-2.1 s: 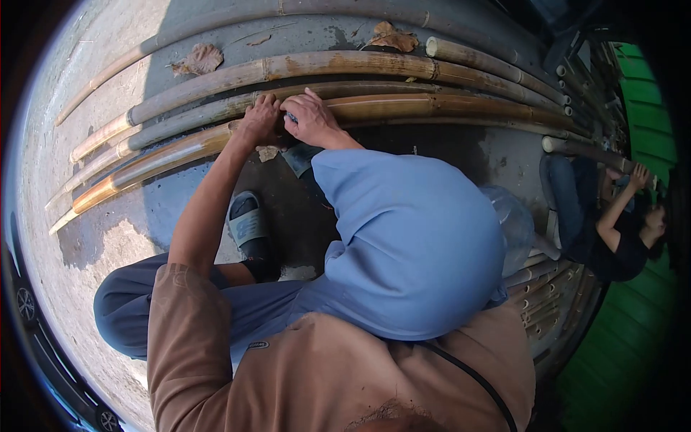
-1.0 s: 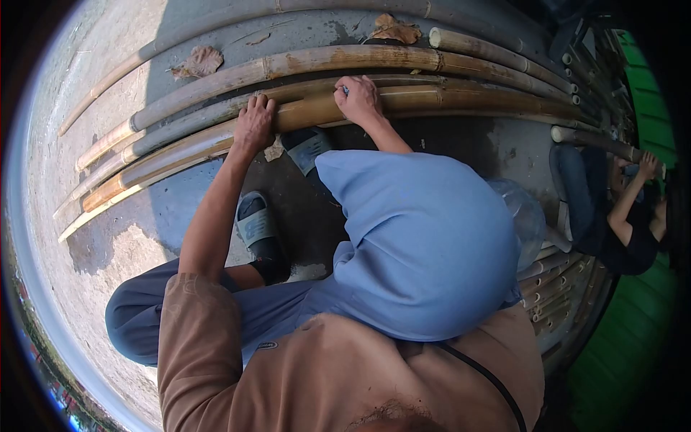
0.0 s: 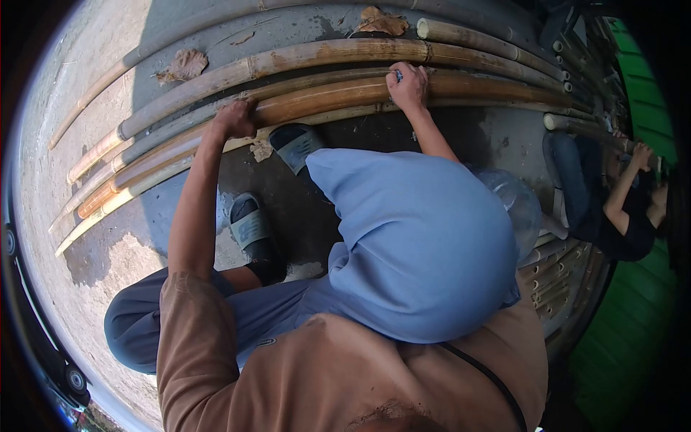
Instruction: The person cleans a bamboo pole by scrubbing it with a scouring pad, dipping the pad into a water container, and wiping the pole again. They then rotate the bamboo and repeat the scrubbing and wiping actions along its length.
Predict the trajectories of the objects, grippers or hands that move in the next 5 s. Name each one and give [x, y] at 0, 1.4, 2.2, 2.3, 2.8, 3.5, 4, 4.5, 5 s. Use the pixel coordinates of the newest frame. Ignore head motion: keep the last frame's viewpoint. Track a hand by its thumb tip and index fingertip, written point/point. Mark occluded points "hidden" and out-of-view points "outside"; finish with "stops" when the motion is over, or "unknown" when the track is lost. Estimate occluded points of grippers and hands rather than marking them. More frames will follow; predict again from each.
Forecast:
wet golden-brown bamboo pole: [322, 98] [278, 106] [318, 97] [317, 96] [307, 99] [323, 97] [318, 97] [300, 102] [309, 98]
steel scouring pad: [397, 76] hidden [551, 153] [494, 98] [327, 85] [402, 70] [348, 75] [326, 84] [353, 75]
left hand: [252, 136]/[254, 106] [253, 102]/[259, 93] [252, 133]/[258, 99] [252, 133]/[257, 98] [255, 134]/[253, 99] [213, 147]/[215, 115] [297, 124]/[281, 93] [251, 135]/[239, 109] [300, 125]/[294, 86]
right hand: [393, 73]/[393, 69] [448, 177]/[446, 170] [550, 150]/[561, 129] [487, 99]/[502, 82] [321, 86]/[327, 78] [396, 66]/[398, 65] [344, 76]/[349, 68] [322, 82]/[329, 76] [347, 72]/[354, 68]

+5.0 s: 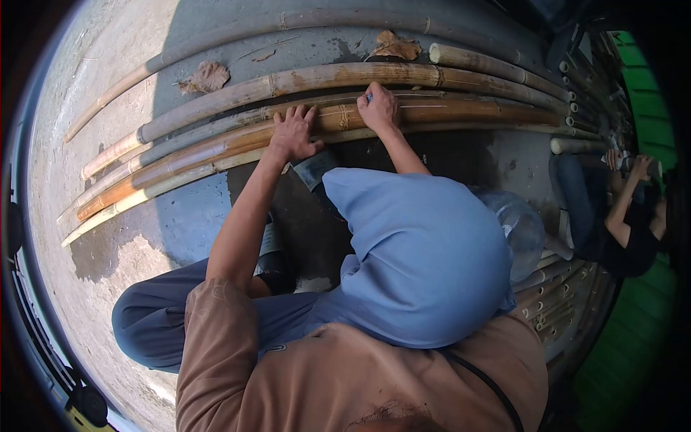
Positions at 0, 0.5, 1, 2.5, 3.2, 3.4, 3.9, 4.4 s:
wet golden-brown bamboo pole: [326, 119] [326, 120] [318, 117] [315, 122] [309, 123] stops
steel scouring pad: [368, 98] [419, 96] [434, 93] [343, 110] [393, 103] [425, 101] [443, 100] [398, 101]
left hand: [317, 144]/[312, 106] [271, 146]/[273, 112] [260, 142]/[257, 124] [273, 144]/[267, 117] stops
right hand: [363, 95]/[369, 92] [414, 94]/[420, 92] [424, 90]/[429, 88] [338, 105]/[343, 103] [392, 101]/[395, 98] [423, 99]/[426, 97] [442, 102]/[444, 98] [399, 104]/[399, 99]

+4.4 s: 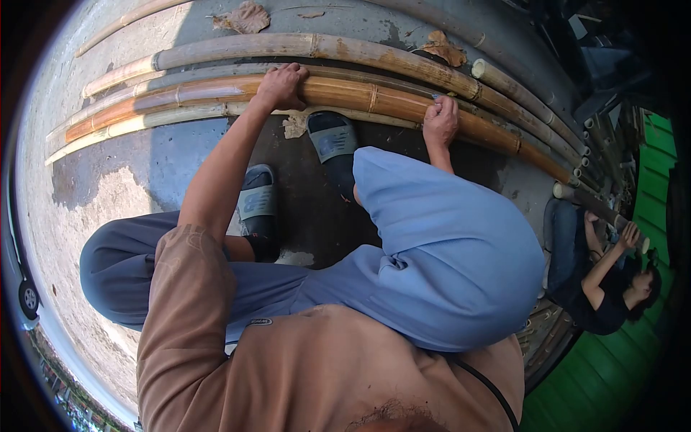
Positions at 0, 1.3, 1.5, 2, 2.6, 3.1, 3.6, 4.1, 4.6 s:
steel scouring pad: [437, 102] [460, 109] [419, 97] [435, 104] [399, 96] [437, 102] [461, 106] [473, 114] [465, 112]
left hand: [298, 105]/[303, 75] [319, 108]/[320, 75] [320, 104]/[322, 72] [319, 105]/[323, 74] [318, 105]/[323, 74] [309, 106]/[317, 79] [317, 108]/[318, 73] stops
right hand: [437, 105]/[439, 100] [459, 107]/[461, 104] [419, 93]/[420, 90] [433, 101]/[435, 97] [397, 91]/[400, 86] [435, 99]/[438, 95] [459, 103]/[461, 100] [472, 110]/[474, 107] [465, 108]/[466, 105]

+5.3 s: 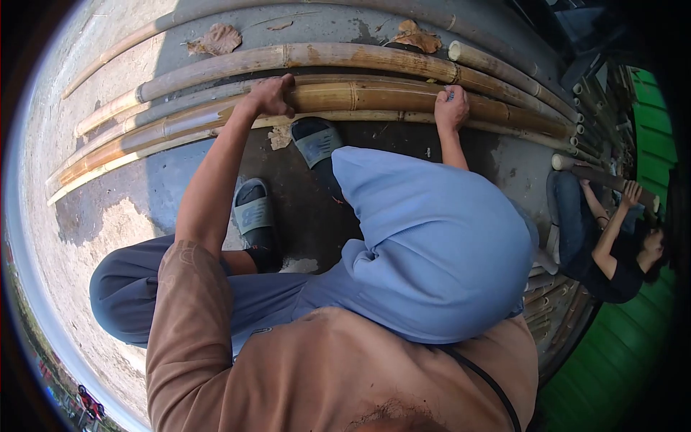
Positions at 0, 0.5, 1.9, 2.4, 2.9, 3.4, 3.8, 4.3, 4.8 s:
steel scouring pad: [448, 95] [455, 96] hidden [398, 96] [452, 106] [451, 97] [391, 94] [368, 98] [362, 98]
right hand: [447, 91]/[448, 88] [445, 91]/[448, 89] [355, 89]/[355, 85] [398, 94]/[399, 89] [450, 102]/[452, 97] [448, 92]/[449, 88] [389, 89]/[390, 84] [366, 90]/[366, 86] [362, 90]/[362, 87]

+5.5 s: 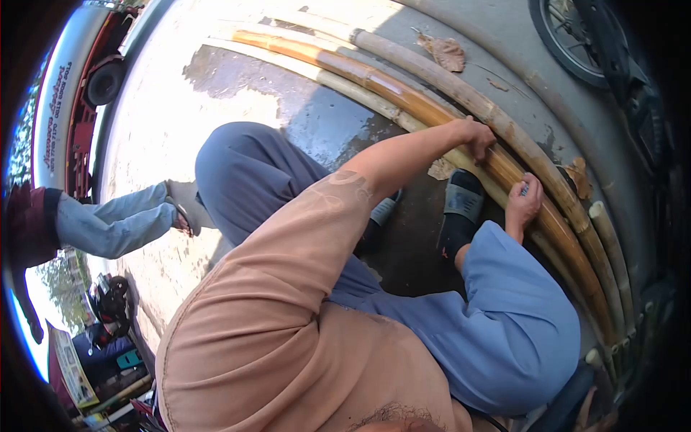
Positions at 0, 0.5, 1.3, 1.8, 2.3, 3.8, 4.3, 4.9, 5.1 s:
wet golden-brown bamboo pole: [499, 164] [500, 163] [495, 176] [499, 180] [496, 176] [500, 181] stops
steel scouring pad: [524, 189] [528, 197] [546, 215] [536, 208] hidden hidden hidden hidden hidden
left hand: [474, 167]/[484, 149] [486, 155]/[492, 146] [470, 172]/[479, 154] [470, 168]/[495, 151] [475, 171]/[495, 152] [476, 170]/[493, 149] [481, 175]/[499, 153] stops
right hand: [524, 183]/[527, 176] [530, 187]/[534, 182] [548, 211]/[550, 208] [538, 208]/[540, 210] [520, 194]/[523, 196] [528, 190]/[532, 191] [550, 212]/[553, 214] [541, 202]/[543, 204] [538, 205]/[541, 207]

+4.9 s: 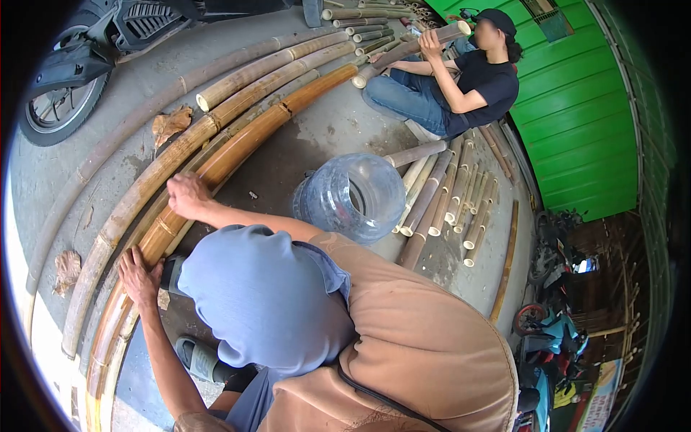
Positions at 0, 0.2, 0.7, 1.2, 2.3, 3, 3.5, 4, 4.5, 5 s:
steel scouring pad: hidden hidden hidden hidden [169, 218] [160, 226] [174, 217] [187, 208] [203, 183] [218, 164]
left hand: [157, 263]/[133, 246] [156, 267]/[133, 247] [151, 271]/[135, 252] [158, 269]/[133, 256] [154, 271]/[133, 260] [156, 275]/[134, 249] [164, 272]/[145, 249] [166, 272]/[144, 250] [162, 276]/[138, 261] [154, 270]/[132, 258]
right hand: [172, 195]/[174, 193] [171, 204]/[172, 202] [160, 227]/[160, 222] [157, 227]/[157, 224] [165, 215]/[165, 210] [163, 224]/[161, 220] [168, 227]/[166, 224] [185, 205]/[185, 201] [200, 180]/[202, 176] [216, 162]/[218, 156]

